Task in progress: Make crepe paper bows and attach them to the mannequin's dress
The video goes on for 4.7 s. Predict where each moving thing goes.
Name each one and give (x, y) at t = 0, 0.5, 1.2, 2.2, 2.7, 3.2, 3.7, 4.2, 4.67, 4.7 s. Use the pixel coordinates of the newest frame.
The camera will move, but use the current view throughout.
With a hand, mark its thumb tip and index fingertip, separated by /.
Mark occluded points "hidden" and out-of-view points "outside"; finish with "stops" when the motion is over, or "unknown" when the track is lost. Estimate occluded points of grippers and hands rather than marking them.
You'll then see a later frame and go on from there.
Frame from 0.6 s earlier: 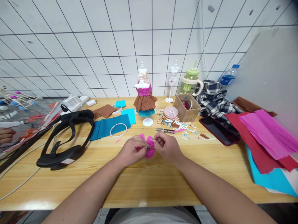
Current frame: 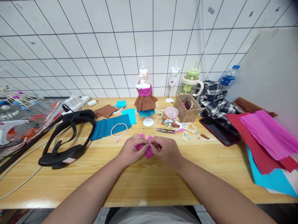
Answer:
left hand: (149, 145)/(151, 145) (148, 144)/(150, 145) (147, 143)/(150, 142) (143, 144)/(138, 141) (150, 143)/(147, 134) (148, 142)/(145, 147) (148, 142)/(146, 146) (149, 143)/(149, 142) (151, 147)/(151, 147) (151, 147)/(151, 147)
right hand: (152, 146)/(150, 147) (167, 133)/(165, 134) (160, 135)/(156, 134) (152, 145)/(155, 124) (153, 140)/(168, 118) (154, 141)/(155, 129) (151, 143)/(148, 143) (150, 143)/(148, 143) (152, 146)/(150, 141) (152, 146)/(150, 141)

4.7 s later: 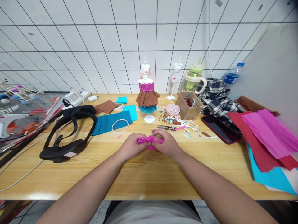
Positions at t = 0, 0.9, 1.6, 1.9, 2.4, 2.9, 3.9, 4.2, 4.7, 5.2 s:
pink crepe paper bow: (150, 141) (152, 141) (159, 157) (155, 145) (153, 134) (150, 140) (151, 136) (149, 136) (156, 131) (163, 103)
left hand: (152, 143)/(152, 143) (145, 131)/(145, 130) (155, 172)/(158, 156) (149, 143)/(150, 143) (144, 132)/(142, 132) (151, 141)/(149, 141) (150, 139)/(147, 139) (148, 138)/(147, 137) unknown
right hand: (153, 142)/(151, 137) (156, 139)/(154, 138) (158, 136)/(156, 134) (162, 142)/(152, 140) (156, 137)/(155, 130) (154, 143)/(152, 141) (153, 136)/(154, 134) (152, 136)/(152, 134) (158, 130)/(160, 124) (168, 105)/(174, 93)

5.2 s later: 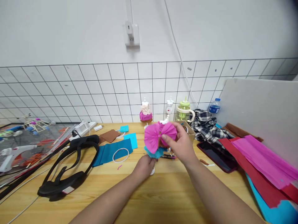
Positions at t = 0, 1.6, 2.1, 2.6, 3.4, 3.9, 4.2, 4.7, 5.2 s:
pink crepe paper bow: (160, 135) hidden (158, 135) (154, 131) (161, 134) (153, 130) (151, 129) (152, 130) (165, 138)
mini mannequin in pink, brown and blue dress: hidden (154, 148) (155, 149) (152, 144) (156, 150) (150, 143) (149, 142) (150, 143) (158, 151)

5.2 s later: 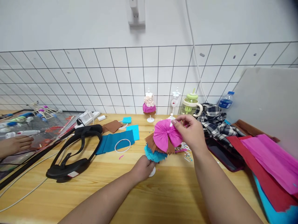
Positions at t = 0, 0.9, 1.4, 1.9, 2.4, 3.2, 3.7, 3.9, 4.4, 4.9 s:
pink crepe paper bow: (167, 133) (161, 128) (153, 119) (137, 114) (142, 113) (134, 124) (126, 132) (124, 131) (125, 130) (139, 117)
mini mannequin in pink, brown and blue dress: (159, 145) (157, 142) (152, 131) (144, 127) (148, 130) (140, 146) (133, 154) (131, 155) (132, 152) (146, 134)
left hand: (156, 161)/(159, 162) (156, 159)/(159, 161) (152, 149)/(150, 157) (147, 146)/(151, 148) (149, 150)/(151, 153) (117, 140)/(123, 121) (119, 152)/(124, 125) (120, 147)/(121, 123) (121, 143)/(119, 121) (134, 145)/(131, 132)
right hand: (173, 121)/(174, 121) (165, 127)/(165, 128) (177, 121)/(174, 116) (152, 151)/(153, 150) (146, 158)/(144, 158) (149, 162)/(146, 157) (147, 164)/(143, 161) stops

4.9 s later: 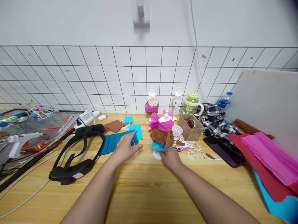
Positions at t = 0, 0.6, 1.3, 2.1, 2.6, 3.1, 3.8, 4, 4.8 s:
pink crepe paper bow: (148, 116) (155, 108) (156, 108) (157, 107) (157, 107) (157, 107) (157, 107) (158, 106) (160, 107)
mini mannequin in pink, brown and blue dress: (154, 133) (160, 122) (160, 123) (158, 122) (158, 122) (158, 122) (158, 122) (159, 123) (158, 125)
thin white tape roll: (132, 143) (127, 145) (130, 141) (144, 142) (145, 144) (138, 145) (122, 163) stops
metal thread snips with black handle: (173, 148) (173, 148) (173, 148) (170, 148) (168, 149) (169, 154) (165, 155) stops
left hand: (141, 143)/(136, 132) (126, 153)/(128, 149) (127, 147)/(130, 146) (145, 148)/(146, 144) (149, 151)/(151, 148) (145, 150)/(144, 150) (149, 122)/(147, 115) (158, 113)/(155, 104) (162, 111)/(159, 107)

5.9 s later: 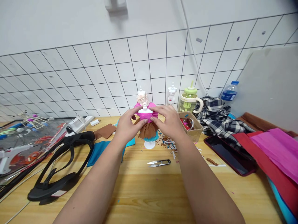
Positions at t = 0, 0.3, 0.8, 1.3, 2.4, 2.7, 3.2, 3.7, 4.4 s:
pink crepe paper bow: (146, 110) (147, 110) (149, 110) (147, 110) (147, 110) (148, 111) (144, 112) (145, 112) (141, 114)
thin white tape roll: (109, 175) (109, 175) (109, 175) (109, 175) (117, 171) (118, 171) (120, 171) (120, 171) hidden
left hand: (147, 120)/(143, 107) (146, 120)/(143, 107) (146, 118)/(142, 103) (118, 161)/(118, 153) (121, 178)/(120, 179) (134, 161)/(126, 136) (146, 132)/(132, 110) (142, 136)/(131, 115) (148, 138)/(146, 136)
right hand: (151, 118)/(149, 109) (152, 118)/(149, 109) (154, 117)/(152, 105) (169, 128)/(168, 129) (147, 155)/(148, 145) (150, 153)/(152, 150) (151, 154)/(152, 150) (153, 154)/(150, 150) (168, 129)/(163, 137)

